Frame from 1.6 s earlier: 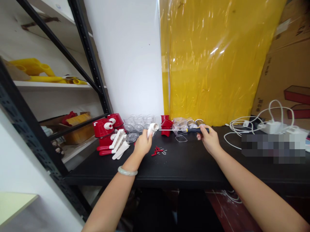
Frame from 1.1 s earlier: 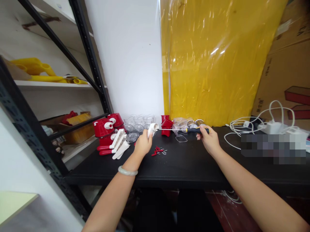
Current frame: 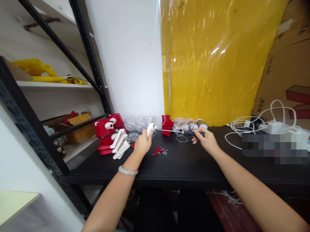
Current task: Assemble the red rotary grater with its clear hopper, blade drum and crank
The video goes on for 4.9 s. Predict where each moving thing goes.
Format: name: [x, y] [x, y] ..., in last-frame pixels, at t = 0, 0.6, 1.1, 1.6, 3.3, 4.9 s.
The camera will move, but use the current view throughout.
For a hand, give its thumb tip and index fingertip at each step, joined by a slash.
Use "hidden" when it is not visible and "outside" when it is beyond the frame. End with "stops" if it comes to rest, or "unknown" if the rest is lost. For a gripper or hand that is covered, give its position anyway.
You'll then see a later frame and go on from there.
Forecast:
white crank with red grip: [149, 133] [150, 133] [146, 132] [145, 141] [138, 146] [138, 146]
long screwdriver with dark handle: [183, 132] [183, 134] [192, 131] [229, 141] [224, 139] [224, 139]
red grater base with white knob: [104, 128] [104, 128] [104, 128] [104, 128] hidden [175, 138]
clear plastic hopper: [180, 124] [180, 124] [180, 124] [180, 124] [180, 124] [186, 113]
left hand: [150, 134]/[148, 134] [151, 135]/[148, 135] [148, 135]/[144, 135] [146, 143]/[142, 143] unknown
right hand: [194, 130]/[195, 133] [194, 130]/[198, 139] [203, 127]/[205, 133] [242, 138]/[242, 140] [192, 124]/[193, 116] [197, 111]/[183, 111]

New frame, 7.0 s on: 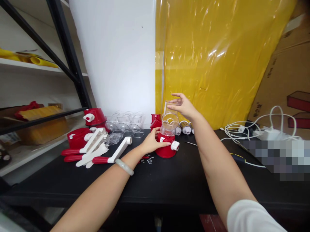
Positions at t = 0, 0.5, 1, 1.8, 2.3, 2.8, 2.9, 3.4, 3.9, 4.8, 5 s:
clear plastic hopper: [169, 121] [168, 124] [167, 124] [165, 124] [164, 124] [164, 124] [164, 124] [162, 124] [163, 124] [166, 122] [166, 122]
metal blade drum with white ends: [195, 129] [195, 129] [195, 129] [195, 129] [195, 129] [195, 129] [195, 129] [195, 129] [194, 128] [194, 128] [198, 115]
left hand: [169, 145]/[162, 128] [167, 144]/[164, 131] [167, 145]/[166, 134] [168, 145]/[167, 134] [167, 146]/[167, 133] [165, 146]/[165, 132] [165, 145]/[165, 132] [146, 143]/[143, 132] [127, 148]/[123, 144] [159, 129]/[152, 114] [157, 126]/[150, 111]
right hand: [167, 108]/[171, 95] [165, 112]/[163, 104] [163, 115]/[163, 105] [162, 114]/[170, 107] [161, 112]/[172, 107] [161, 111]/[172, 107] [160, 110]/[172, 107] [158, 107]/[172, 107] [159, 106]/[173, 110] [191, 126]/[198, 125] [195, 114]/[203, 112]

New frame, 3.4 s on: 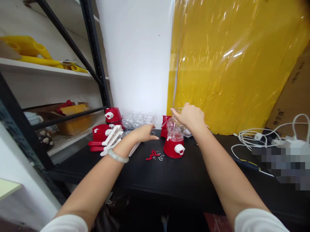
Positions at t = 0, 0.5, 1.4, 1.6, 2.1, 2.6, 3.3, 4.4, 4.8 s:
clear plastic hopper: [175, 125] [176, 125] [179, 123] [179, 123] [180, 121] [180, 119] [178, 125] stops
metal blade drum with white ends: [205, 129] [205, 130] [205, 131] [210, 118] [203, 89] [202, 110] [196, 128] [183, 129] [183, 129]
left hand: [159, 141]/[156, 131] [141, 144]/[137, 140] [172, 129]/[166, 115] [171, 126]/[165, 112] [206, 115]/[194, 101] [187, 121]/[183, 116] [177, 135]/[172, 118] [174, 136]/[167, 119] [174, 136]/[167, 120]
right hand: [172, 109]/[185, 110] [173, 108]/[185, 112] [202, 128]/[209, 128] [207, 117]/[216, 116] [207, 88]/[209, 86] [209, 115]/[205, 100] [202, 123]/[200, 125] [194, 129]/[197, 134] [194, 129]/[197, 135]

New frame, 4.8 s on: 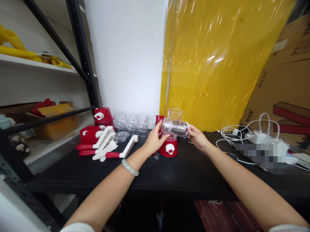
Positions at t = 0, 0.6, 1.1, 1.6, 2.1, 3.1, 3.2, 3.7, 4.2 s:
white crank with red grip: [128, 148] [128, 148] [128, 148] [128, 148] [128, 148] [149, 125] [152, 126] [155, 128] [157, 128]
left hand: [169, 135]/[162, 120] [167, 136]/[163, 119] [167, 136]/[163, 120] [168, 137]/[159, 118] [162, 129]/[161, 120] [148, 130]/[146, 127] [151, 130]/[149, 126] [157, 133]/[154, 125] [159, 133]/[156, 119]
right hand: [188, 128]/[189, 133] [188, 129]/[189, 135] [187, 129]/[189, 135] [180, 134]/[177, 131] [177, 134]/[176, 131] [178, 134]/[178, 134] [179, 134]/[179, 135] [179, 135]/[179, 137] [178, 138]/[179, 141]

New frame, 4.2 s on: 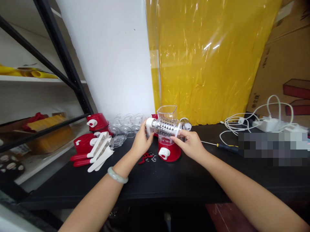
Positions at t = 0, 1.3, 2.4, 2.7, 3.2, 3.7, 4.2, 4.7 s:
white crank with red grip: [148, 130] [148, 131] [149, 118] [144, 135] [148, 112] [145, 143] [149, 118] [147, 138]
left hand: [153, 133]/[148, 120] [151, 136]/[153, 122] [145, 114]/[146, 114] [139, 142]/[138, 141] [143, 97]/[141, 98] [136, 161]/[134, 162] [143, 107]/[145, 108] [140, 155]/[137, 153]
right hand: [172, 138]/[174, 140] [172, 135]/[174, 138] [175, 134]/[176, 121] [176, 137]/[177, 122] [177, 140]/[179, 123] [177, 138]/[179, 123] [178, 141]/[180, 123] [178, 137]/[180, 122]

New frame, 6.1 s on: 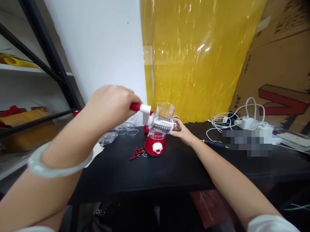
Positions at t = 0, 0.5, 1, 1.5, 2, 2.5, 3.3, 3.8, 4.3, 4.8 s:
white crank with red grip: [145, 113] [142, 118] [142, 133] [140, 131] [140, 131] [140, 131] [140, 131] [140, 131] [140, 131] [144, 129]
red grater base with white knob: [155, 146] [155, 146] [155, 146] [155, 146] [155, 146] [155, 146] [155, 146] [155, 146] [155, 146] [160, 129]
clear plastic hopper: [163, 120] [163, 120] [163, 120] [163, 120] [163, 120] [163, 120] [163, 120] [163, 120] [163, 120] [158, 107]
metal blade drum with white ends: [163, 124] [163, 125] [163, 123] [160, 122] [160, 122] [160, 122] [160, 122] [160, 122] [160, 122] [158, 107]
red food pusher: [148, 114] [148, 114] [148, 114] [148, 114] [147, 113] [150, 94] [155, 93] [156, 106] [158, 107] [154, 94]
left hand: [133, 107]/[136, 109] [137, 111]/[138, 111] [132, 148]/[132, 148] [126, 157]/[136, 141] [97, 173]/[112, 149] [113, 147]/[119, 132] [157, 101]/[153, 93] [158, 110]/[159, 103] [153, 128]/[157, 117] [157, 113]/[150, 107]
right hand: [170, 134]/[171, 120] [170, 136]/[171, 121] [171, 132]/[173, 120] [161, 109]/[160, 109] [152, 116]/[151, 115] [156, 95]/[157, 94] [157, 90]/[155, 91] [154, 104]/[156, 105] [157, 96]/[159, 97] [158, 118]/[160, 118]

